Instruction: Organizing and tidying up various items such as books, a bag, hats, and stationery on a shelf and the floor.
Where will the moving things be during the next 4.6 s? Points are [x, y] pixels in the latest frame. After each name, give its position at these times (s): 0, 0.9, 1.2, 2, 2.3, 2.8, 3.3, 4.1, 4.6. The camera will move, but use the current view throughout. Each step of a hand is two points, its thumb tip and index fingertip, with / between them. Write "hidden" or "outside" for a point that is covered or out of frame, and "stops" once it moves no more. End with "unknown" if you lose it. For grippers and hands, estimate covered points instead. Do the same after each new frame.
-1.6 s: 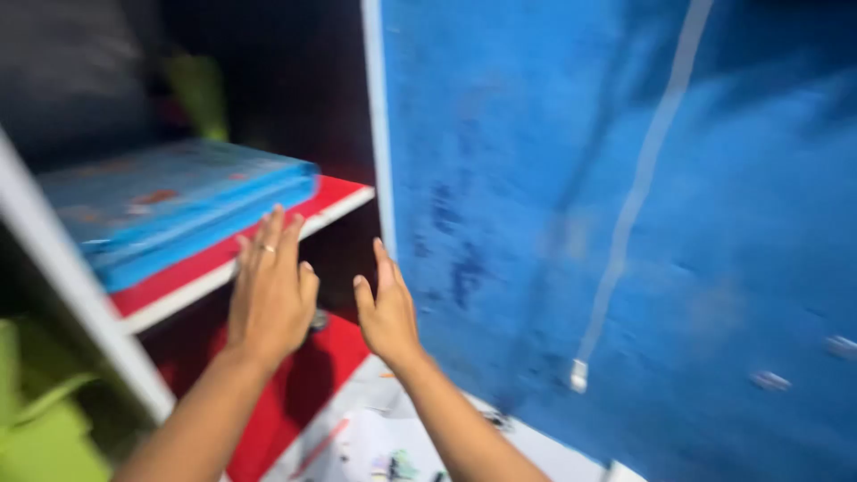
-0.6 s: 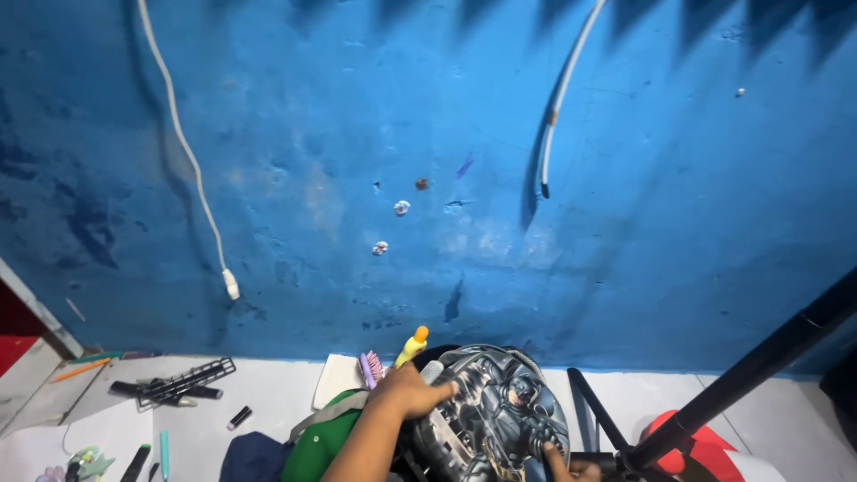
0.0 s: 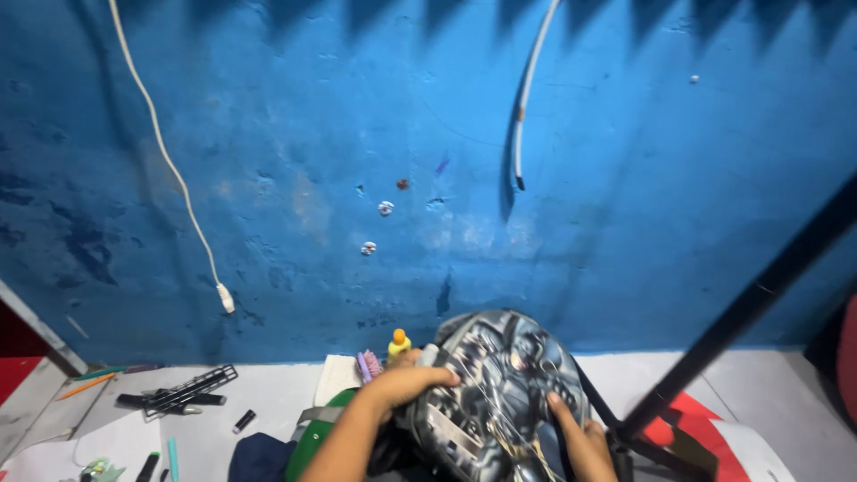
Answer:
Batman wheeled backpack: [498, 399] [91, 336] outside outside outside outside outside outside outside
left hand: [454, 381]/[448, 370] outside outside unknown
right hand: [555, 400]/[553, 415] [315, 308]/[297, 303] [83, 311]/[69, 317] outside outside outside outside outside [71, 383]/[97, 334]

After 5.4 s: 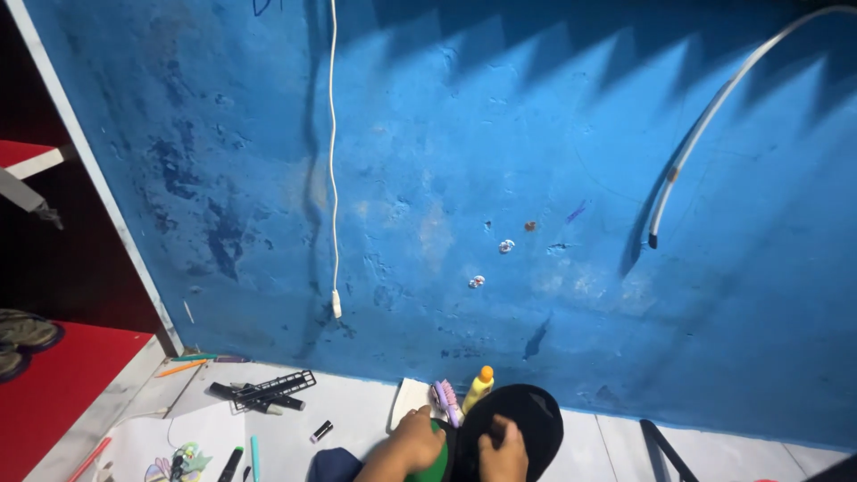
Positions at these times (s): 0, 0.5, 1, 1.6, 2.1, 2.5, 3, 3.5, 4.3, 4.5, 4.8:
yellow bottle with orange cap: [478, 390] [455, 383] [370, 383] [312, 399] [27, 341] outside hidden hidden outside outside outside
purple hairbrush: [447, 400] [434, 403] [421, 405] [377, 435] [114, 359] outside hidden hidden outside outside outside
left hand: [444, 432]/[428, 407] [438, 399]/[431, 372] [383, 391]/[372, 379] [332, 406]/[318, 398] [122, 349]/[95, 333] outside unknown
right hand: [483, 433]/[496, 412] [465, 372]/[458, 362] [414, 401]/[432, 395] [378, 402]/[377, 398] [124, 337]/[116, 322] outside unknown

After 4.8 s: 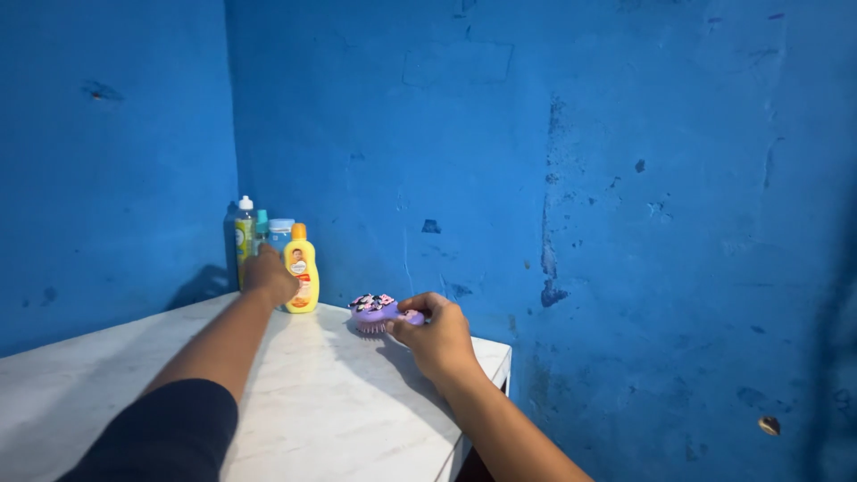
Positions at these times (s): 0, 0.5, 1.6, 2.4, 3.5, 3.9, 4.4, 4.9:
purple hairbrush: [382, 313] [375, 312] [342, 294] [338, 309] [358, 312] [358, 312] [358, 312] hidden
left hand: [300, 284]/[282, 259] [320, 295]/[294, 269] [323, 301]/[326, 296] [329, 299]/[324, 300] [350, 265]/[338, 281] [506, 266]/[499, 283] [741, 459]/[712, 442] outside
right hand: [390, 326]/[403, 312] [389, 328]/[401, 314] [360, 302]/[364, 289] [365, 318]/[359, 306] [358, 305]/[382, 257] [534, 300]/[572, 265] outside outside

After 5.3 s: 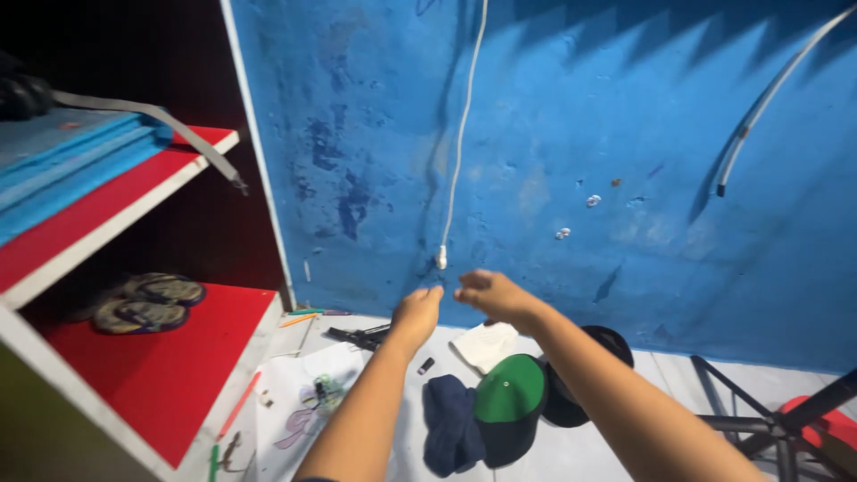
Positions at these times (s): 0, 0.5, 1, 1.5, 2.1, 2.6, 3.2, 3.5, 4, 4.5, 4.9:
green and black cap with gold emblem: [509, 406] [516, 396] [513, 345] [504, 336] [496, 330] [497, 348] [492, 322] [482, 313] [501, 344] [505, 343] [502, 358]
left hand: [439, 286]/[439, 298] [495, 361]/[497, 367] [505, 351]/[494, 358] [488, 323]/[483, 333] [469, 313]/[480, 324] [471, 307]/[490, 321] [469, 311]/[482, 318] [455, 315]/[464, 314] [479, 351]/[483, 327] [482, 346]/[487, 327] [472, 325]/[458, 327]
right hand: [456, 293]/[461, 279] [526, 382]/[545, 382] [503, 364]/[513, 357] [513, 319]/[523, 318] [495, 319]/[492, 318] [497, 333]/[491, 329] [496, 328]/[483, 324] [498, 318]/[501, 318] [501, 311]/[523, 302] [493, 322]/[501, 307] [486, 346]/[488, 323]

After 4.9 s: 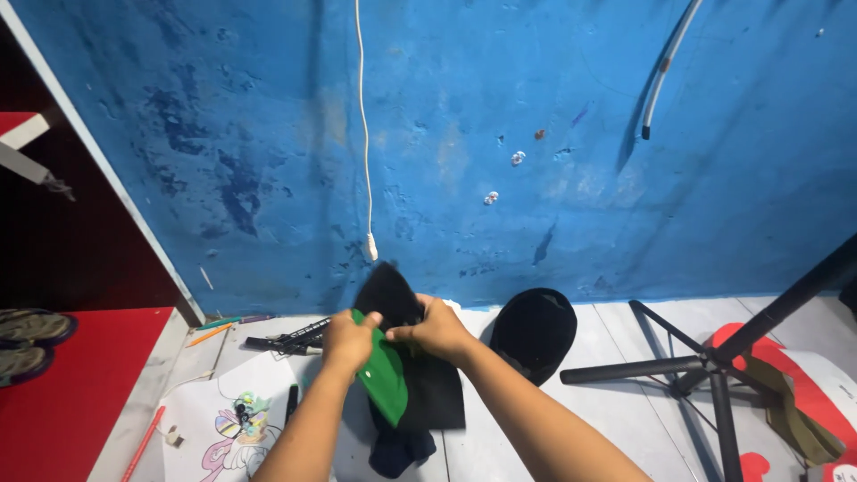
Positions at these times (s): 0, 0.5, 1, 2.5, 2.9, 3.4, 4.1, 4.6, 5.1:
green and black cap with gold emblem: [406, 355] [390, 311] [358, 346] [395, 311] [396, 297] [406, 315] [417, 345] [392, 330] [368, 305]
white knitted cap: [451, 308] [451, 308] [415, 312] [383, 306] [390, 293] [402, 309] [414, 334] [393, 321] [373, 318]
black velvet songkok cap: [533, 335] [533, 335] [533, 335] [533, 335] [533, 335] [533, 335] [512, 324] [497, 329] [426, 320]
left hand: [381, 316]/[367, 320] [386, 340]/[390, 328] [345, 371]/[346, 366] [385, 307]/[361, 296] [358, 294]/[376, 294] [398, 333]/[390, 317] [405, 357]/[400, 340] [382, 344]/[364, 328] [378, 343]/[355, 314]
right hand: [392, 340]/[395, 312] [409, 339]/[409, 327] [429, 353]/[421, 340] [383, 298]/[391, 286] [403, 295]/[411, 276] [479, 307]/[505, 292] [474, 328]/[523, 339] [506, 342]/[501, 324] [462, 342]/[445, 338]

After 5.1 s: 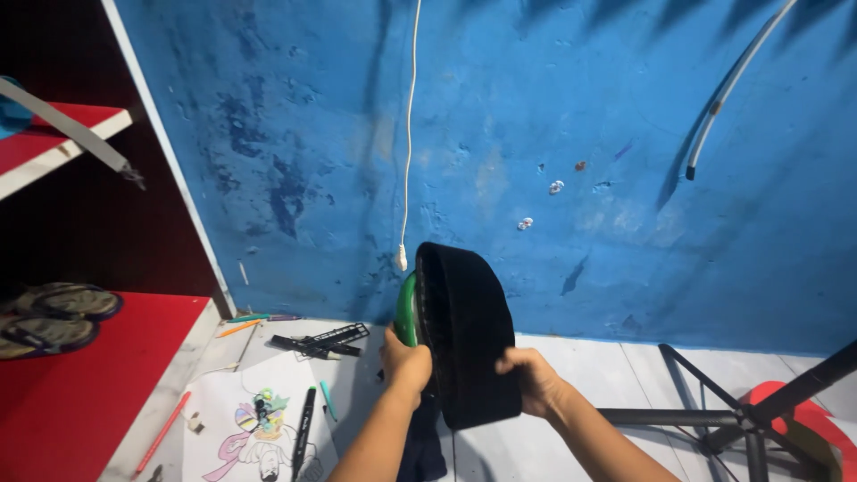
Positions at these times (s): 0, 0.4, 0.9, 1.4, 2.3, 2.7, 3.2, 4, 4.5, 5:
green and black cap with gold emblem: [407, 315] [390, 312] [389, 308] [351, 294] [270, 257] [191, 180] outside outside hidden hidden
white knitted cap: [413, 329] [398, 320] [397, 312] [363, 294] [288, 254] [182, 102] outside outside hidden hidden
black velvet songkok cap: [467, 335] [457, 331] [456, 318] [407, 314] [316, 241] [144, 102] hidden hidden hidden hidden
left hand: [415, 354]/[393, 323] [410, 352]/[386, 322] [407, 351]/[384, 313] [351, 298]/[399, 301] [309, 284]/[286, 264] [246, 197]/[222, 192] outside outside unknown
right hand: [502, 362]/[483, 356] [481, 328]/[461, 342] [467, 329]/[453, 320] [422, 317]/[428, 294] [354, 239]/[369, 209] [283, 177]/[333, 94] outside outside unknown

